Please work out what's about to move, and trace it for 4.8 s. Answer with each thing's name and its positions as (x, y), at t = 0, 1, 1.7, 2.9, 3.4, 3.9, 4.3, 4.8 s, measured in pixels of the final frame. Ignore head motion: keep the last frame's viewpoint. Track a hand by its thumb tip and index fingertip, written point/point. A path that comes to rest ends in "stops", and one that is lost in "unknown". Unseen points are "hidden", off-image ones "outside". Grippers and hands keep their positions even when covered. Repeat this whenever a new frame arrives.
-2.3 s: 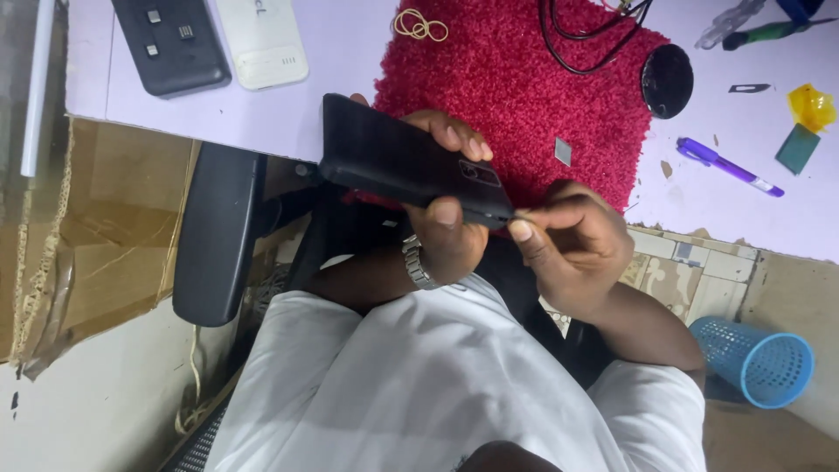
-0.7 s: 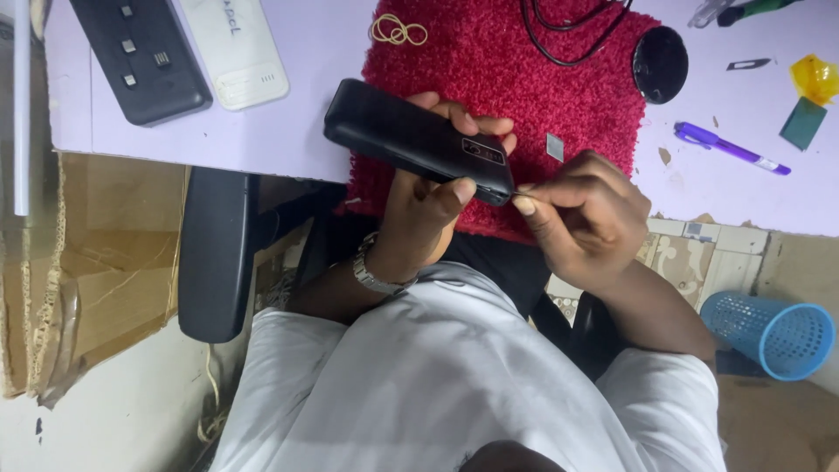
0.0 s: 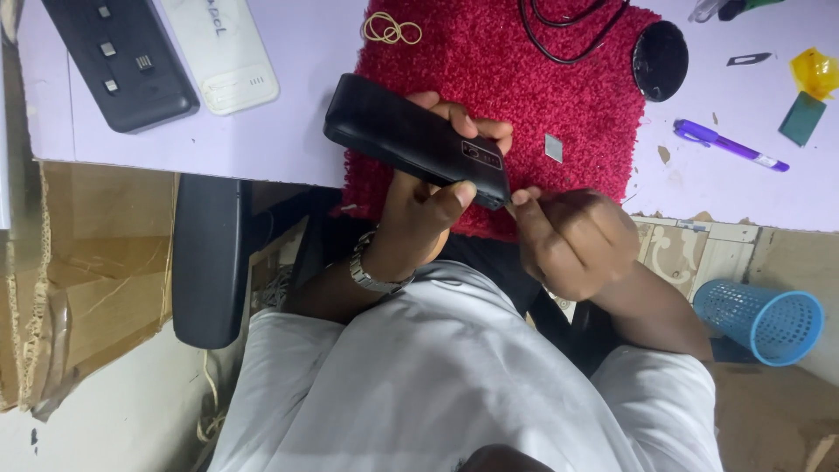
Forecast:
black power bank with display: (416, 139) (434, 117) (442, 129) (508, 125) (470, 128) (468, 143) (473, 162) (521, 162)
long metal cutter blade: (510, 206) (525, 173) (543, 134) (575, 133) (565, 132) (567, 137) (623, 153) (602, 161)
left hand: (472, 188)/(442, 102) (480, 159)/(450, 94) (354, 103)/(387, 83) (545, 160)/(574, 97) (612, 94)/(587, 107) (635, 106)/(628, 130) (595, 159)/(626, 90) (531, 194)/(555, 131)
right hand: (525, 195)/(522, 199) (526, 180)/(529, 176) (550, 138)/(548, 134) (583, 125)/(593, 143) (587, 121)/(587, 130) (588, 131)/(583, 141) (637, 161)/(635, 147) (634, 163)/(627, 158)

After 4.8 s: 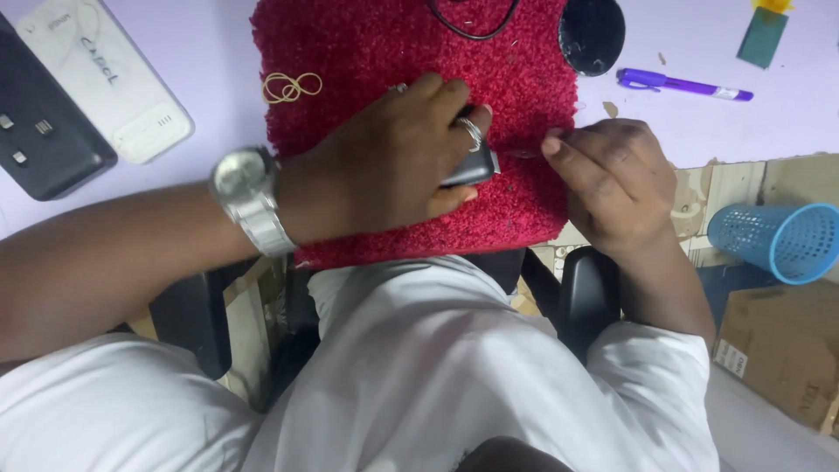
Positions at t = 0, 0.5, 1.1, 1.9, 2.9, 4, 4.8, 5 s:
black power bank with display: (452, 164) (439, 137) (438, 138) (441, 149) (438, 152) (434, 159) (433, 172) (434, 169)
long metal cutter blade: (527, 153) (509, 150) (508, 140) (494, 157) (492, 160) (491, 158) (483, 168) (484, 169)
left hand: (470, 193)/(479, 127) (466, 171)/(477, 91) (465, 173)/(475, 95) (453, 181)/(466, 113) (458, 181)/(493, 123) (453, 199)/(467, 147) (451, 208)/(473, 158) (455, 207)/(472, 153)
right hand: (560, 149)/(550, 147) (548, 136)/(530, 136) (537, 131)/(528, 128) (529, 146)/(512, 149) (510, 164)/(505, 158) (516, 146)/(508, 149) (495, 162)/(494, 167) (490, 160)/(492, 163)

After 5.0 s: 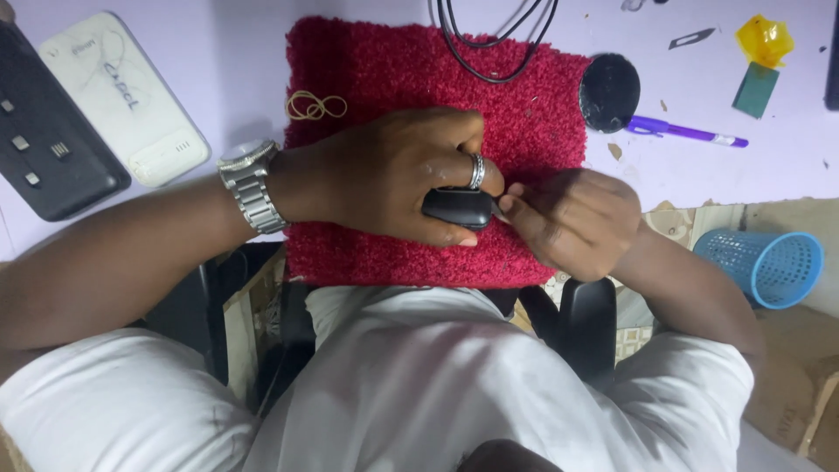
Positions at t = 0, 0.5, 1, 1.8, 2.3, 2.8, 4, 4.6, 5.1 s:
black power bank with display: (451, 206) (451, 197) (413, 203) (413, 214) (415, 210) (417, 211) (416, 217) (424, 227) (427, 227)
long metal cutter blade: (501, 210) (501, 200) (509, 183) hidden hidden hidden hidden hidden hidden
round metal disc: (610, 93) (610, 93) (610, 93) (610, 93) (610, 93) (610, 93) (475, 257) stops
left hand: (470, 243)/(489, 193) (473, 255)/(495, 189) (532, 165)/(507, 172) (513, 205)/(513, 219) (527, 190)/(544, 191) (529, 199)/(520, 203) (526, 211)/(497, 204) (530, 213)/(506, 209) (534, 205)/(498, 201)
right hand: (508, 202)/(509, 205) (509, 203)/(510, 202) (518, 185)/(578, 173) (540, 183)/(619, 97) (535, 166)/(594, 96) (580, 130)/(657, 41) (491, 259)/(491, 260) (498, 260)/(492, 268) (497, 259)/(490, 271)

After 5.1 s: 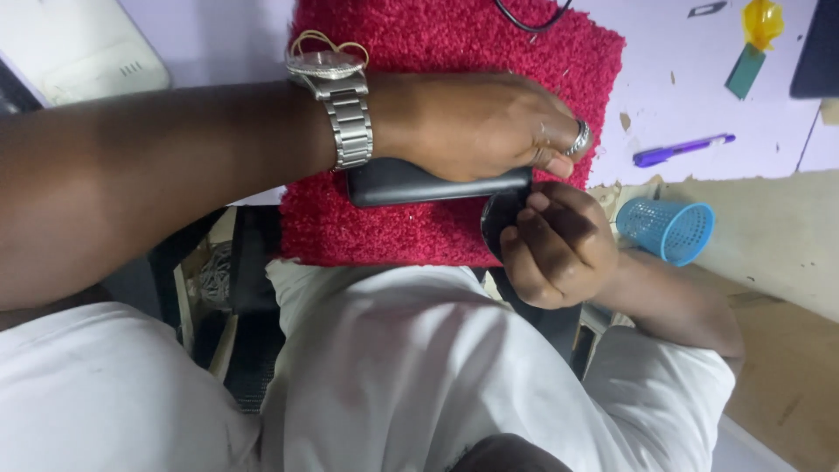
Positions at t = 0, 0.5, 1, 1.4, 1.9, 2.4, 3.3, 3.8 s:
black power bank with display: (438, 186) (440, 183) (443, 183) (441, 183) (464, 135) (460, 125) (476, 178) (483, 182)
round metal disc: (511, 226) (513, 218) (517, 217) (515, 222) (524, 175) (576, 157) (568, 180) (580, 183)
left hand: (562, 168)/(523, 161) (568, 163)/(553, 160) (564, 148)/(542, 148) (567, 154)/(545, 138) (505, 150)/(468, 78) (520, 118)/(511, 35) (533, 133)/(525, 104) (545, 160)/(534, 114)
right hand: (521, 224)/(515, 237) (525, 209)/(518, 228) (515, 213)/(524, 227) (528, 207)/(520, 233) (487, 231)/(518, 163) (538, 204)/(664, 117) (563, 147)/(565, 144) (576, 146)/(567, 145)

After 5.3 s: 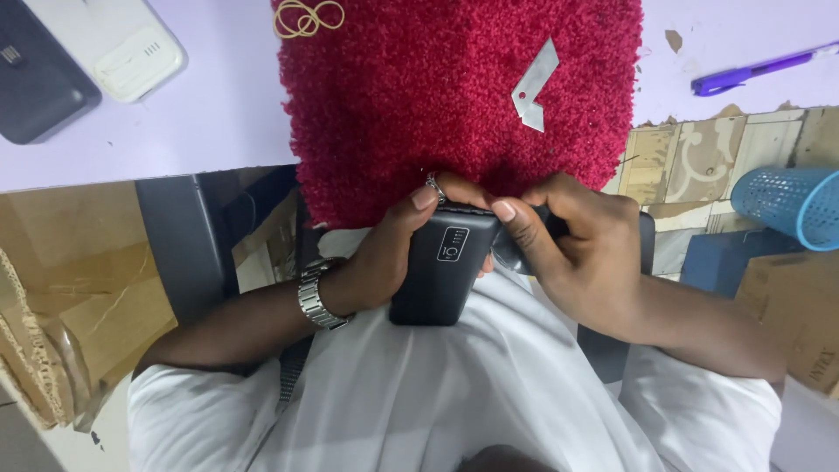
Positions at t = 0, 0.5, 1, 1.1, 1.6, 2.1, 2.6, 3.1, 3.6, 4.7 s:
black power bank with display: (443, 265) (445, 273) (449, 271) (449, 268) (445, 261) (439, 259) (444, 262) (446, 265) (451, 298) (496, 169)
round metal disc: (522, 243) (521, 254) (526, 245) (527, 243) (522, 244) (513, 247) (517, 240) (600, 159) (606, 22) (606, 22)
left hand: (432, 189)/(487, 212) (432, 191)/(498, 225) (444, 185)/(511, 224) (445, 187)/(511, 223) (426, 185)/(485, 206) (420, 184)/(487, 204) (425, 186)/(491, 208) (411, 188)/(490, 197) (484, 341)/(499, 280) (505, 194)/(516, 137)
right hand: (505, 207)/(518, 221) (513, 234)/(521, 238) (520, 244)/(541, 242) (521, 244)/(539, 242) (517, 214)/(522, 226) (508, 222)/(510, 230) (512, 229)/(513, 236) (626, 147)/(642, 124) (632, 42)/outside (517, 190)/(531, 111)

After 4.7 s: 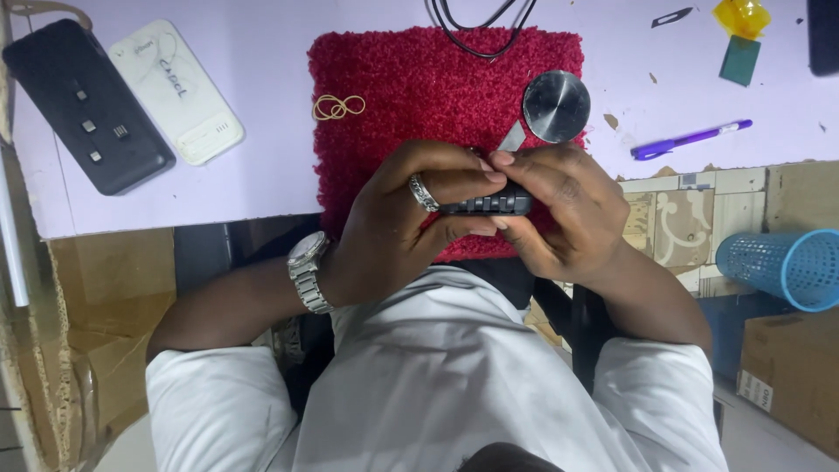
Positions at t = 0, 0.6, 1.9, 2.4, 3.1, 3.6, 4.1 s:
black power bank with display: (482, 202) (480, 221) (487, 212) (483, 216) (446, 134) (441, 173) (454, 172)
left hand: (491, 224)/(495, 178) (493, 241)/(493, 201) (493, 237)/(507, 180) (462, 202)/(492, 188) (373, 131)/(379, 87) (404, 170)/(403, 106) (407, 181)/(408, 109)
right hand: (499, 217)/(504, 161) (497, 238)/(495, 186) (509, 240)/(506, 178) (500, 231)/(505, 185) (500, 205)/(507, 141) (503, 209)/(497, 193) (477, 232)/(558, 121)

